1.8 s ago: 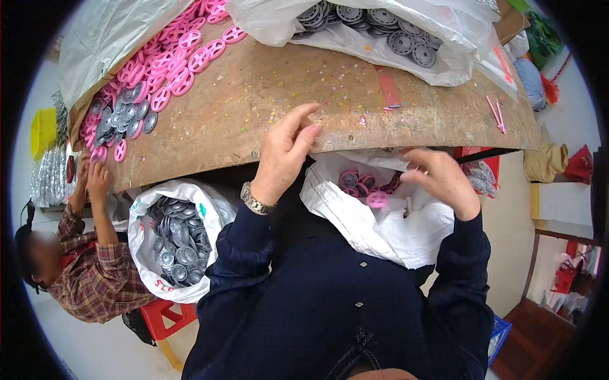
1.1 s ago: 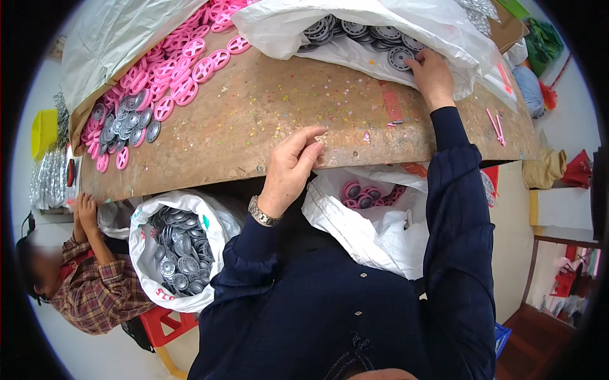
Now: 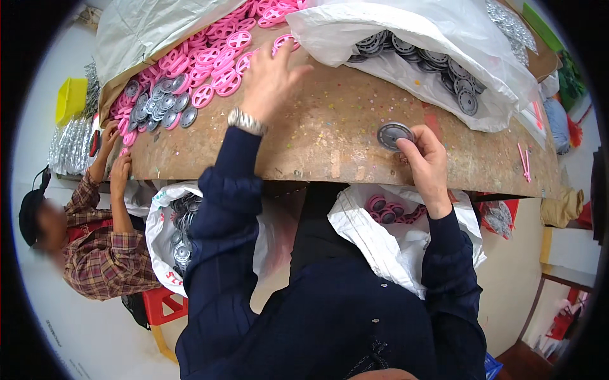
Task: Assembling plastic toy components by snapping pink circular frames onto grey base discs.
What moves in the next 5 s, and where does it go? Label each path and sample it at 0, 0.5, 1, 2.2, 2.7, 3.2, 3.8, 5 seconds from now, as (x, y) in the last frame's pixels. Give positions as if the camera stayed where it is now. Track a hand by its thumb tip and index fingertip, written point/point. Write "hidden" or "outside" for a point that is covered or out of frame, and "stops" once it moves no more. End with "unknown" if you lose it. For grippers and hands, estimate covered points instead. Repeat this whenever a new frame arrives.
grey disc: (394, 137) (390, 141) (389, 142) (369, 138) (373, 159) (385, 164) (403, 195) hidden
pink spoked wheel frame: (245, 63) (246, 68) (265, 111) (354, 135) (371, 153) (385, 161) (404, 189) hidden
pink spoked wheel frame: (270, 68) (276, 78) (281, 88) (292, 92) (292, 92) (292, 92) (292, 92) (312, 112)
pink spoked wheel frame: (285, 44) (288, 49) (314, 108) hidden (321, 133) stops
left hand: (308, 69)/(291, 43) (297, 69)/(290, 55) (309, 123)/(304, 111) (335, 127)/(343, 130) (367, 159)/(367, 143) (379, 168)/(380, 142) (388, 184)/(397, 154) (326, 122)/(300, 77)
right hand: (398, 142)/(402, 141) (396, 148)/(399, 145) (394, 145)/(398, 142) (378, 133)/(377, 122) (380, 155)/(382, 142) (393, 153)/(397, 149) (408, 180)/(407, 178) (457, 99)/(474, 98)

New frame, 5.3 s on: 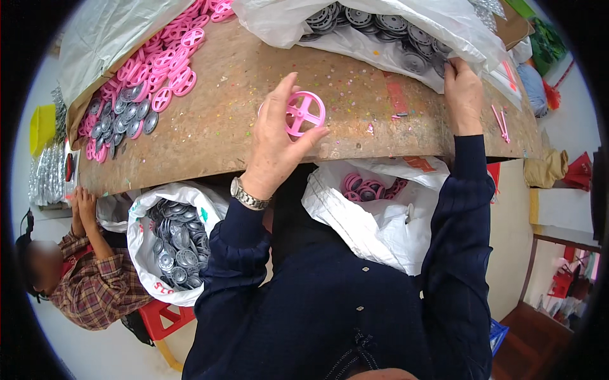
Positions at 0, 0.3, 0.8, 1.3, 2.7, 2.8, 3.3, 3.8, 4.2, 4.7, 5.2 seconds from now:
pink spoked wheel frame: (303, 114) (336, 129) (353, 146) (347, 143) (362, 151) (362, 154) (359, 148) (372, 163) hidden hidden hidden
pink spoked wheel frame: (278, 114) (278, 114) (278, 114) (278, 114) (278, 114) (278, 114) (278, 114) (278, 114) (279, 114) (284, 113) (291, 115)
grey disc: (442, 66) (405, 82) (361, 134) (362, 136) (362, 161) (363, 164) (360, 152) (372, 167) hidden hidden hidden
left hand: (322, 130)/(290, 75) (351, 150)/(326, 80) (364, 164)/(345, 83) (313, 113)/(366, 123) (356, 160)/(359, 143) (357, 160)/(358, 146) (352, 156)/(355, 135) (362, 171)/(363, 145) (294, 119)/(268, 87) (297, 121)/(272, 88) (306, 128)/(273, 83)
right hand: (447, 63)/(452, 62) (419, 83)/(414, 78) (385, 140)/(376, 128) (386, 149)/(376, 135) (369, 158)/(368, 150) (371, 155)/(370, 149) (368, 148)/(367, 140) (378, 162)/(372, 151) (407, 197)/(409, 186) (430, 68)/(430, 59) (416, 61)/(413, 53)

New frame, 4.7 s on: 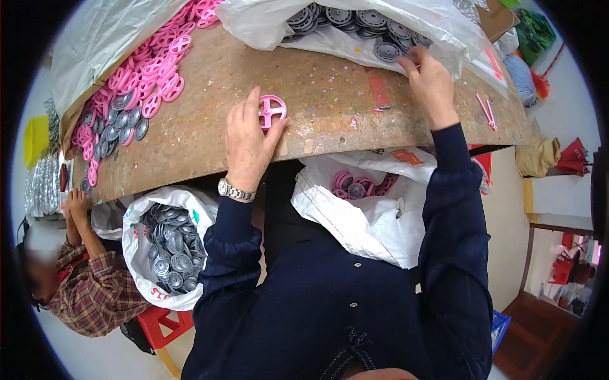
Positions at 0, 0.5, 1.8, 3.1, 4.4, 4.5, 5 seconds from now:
pink spoked wheel frame: (268, 112) (275, 113) (315, 116) (331, 147) hidden hidden hidden
grey disc: (386, 51) (382, 48) (316, 121) (328, 153) hidden hidden hidden
left hand: (282, 120)/(257, 89) (290, 126)/(257, 84) (289, 105)/(323, 104) (324, 136)/(327, 137) (340, 162)/(345, 142) (340, 160)/(346, 141) (331, 152)/(337, 136)
right hand: (412, 61)/(411, 53) (398, 55)/(395, 48) (338, 112)/(337, 113) (336, 149)/(333, 139) (406, 60)/(408, 52) (405, 49)/(409, 41) (391, 39)/(404, 30)

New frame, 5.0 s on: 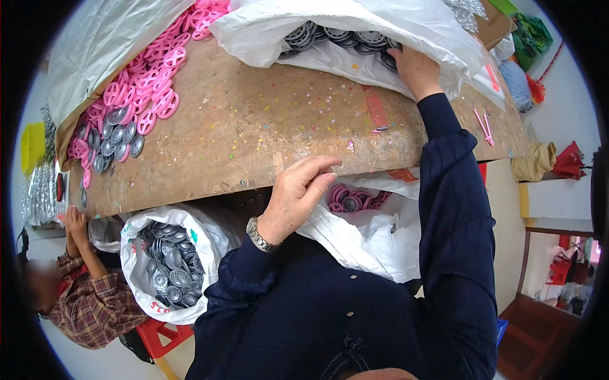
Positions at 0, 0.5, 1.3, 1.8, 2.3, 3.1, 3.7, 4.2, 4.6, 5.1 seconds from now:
grey disc: (390, 60) (347, 104) (352, 136) (334, 157) (336, 161) (340, 148) (334, 134) (332, 151) (335, 163) (335, 162)
pink spoked wheel frame: hidden hidden hidden hidden (234, 102) (249, 100) (315, 136) (330, 146) (334, 156) (335, 158)
pink spoked wheel frame: hidden hidden hidden hidden (230, 118) (245, 127) stops
left hand: (327, 176)/(334, 159) (316, 136)/(336, 135) (200, 91)/(181, 78) (186, 90)/(172, 77) (245, 125)/(231, 103) (250, 101)/(243, 100) (294, 127)/(304, 126) (320, 151)/(323, 139) (324, 156)/(322, 150) (332, 171)/(331, 145)
right hand: (388, 53)/(401, 43) (368, 116)/(363, 107) (360, 140)/(357, 131) (341, 159)/(340, 153) (342, 162)/(340, 156) (347, 151)/(346, 148) (342, 136)/(343, 124) (338, 153)/(339, 134) (341, 159)/(339, 150) (338, 163)/(338, 157)

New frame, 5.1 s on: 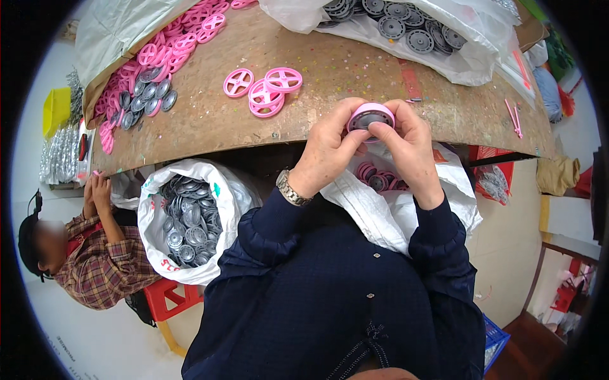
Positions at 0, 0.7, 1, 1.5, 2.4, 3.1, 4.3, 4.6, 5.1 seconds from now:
grey disc: (370, 123) (406, 179) hidden hidden hidden hidden hidden hidden hidden
pink spoked wheel frame: (370, 119) (408, 177) hidden hidden hidden hidden hidden hidden hidden
pink spoked wheel frame: (283, 80) (283, 80) (292, 75) (337, 94) (349, 96) (356, 114) (380, 133) (391, 157) hidden
grey disc: (420, 42) (420, 42) (420, 42) (419, 43) (367, 94) (357, 117) (380, 136) (392, 161) hidden
left hand: (366, 131)/(367, 107) (314, 85)/(292, 54) (306, 82)/(287, 57) (313, 79)/(341, 85) (318, 76)/(359, 88) (360, 116)/(366, 104) (374, 139)/(376, 124) (386, 165)/(387, 140) (287, 96)/(258, 71)
right hand: (373, 123)/(373, 118) (415, 182)/(413, 170) (422, 138)/(420, 131) (435, 51)/(424, 38) (387, 84)/(388, 84) (371, 115)/(371, 107) (387, 131)/(382, 127) (396, 158)/(394, 150) (421, 158)/(422, 148)

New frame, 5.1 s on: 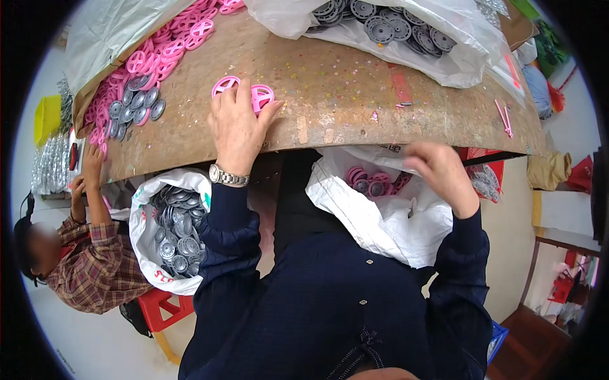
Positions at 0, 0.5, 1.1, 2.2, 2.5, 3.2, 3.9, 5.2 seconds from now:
pink spoked wheel frame: (258, 98) (271, 97) (316, 100) (345, 118) (350, 123) (362, 132) (366, 132) (401, 170)
grey disc: hidden hidden (380, 30) (352, 120) (358, 128) (363, 135) (366, 142) (401, 172)
left hand: (274, 104)/(245, 79) (286, 109)/(259, 73) (332, 121)/(300, 66) (343, 123)/(343, 94) (347, 129)/(348, 103) (358, 140)/(360, 118) (358, 134)/(361, 125) (310, 119)/(292, 87)
right hand: (411, 162)/(411, 152) (383, 33)/(401, 26) (385, 34)/(393, 40) (364, 119)/(362, 104) (367, 126)/(373, 112) (372, 124)/(378, 123) (370, 130)/(370, 128) (414, 175)/(410, 157)

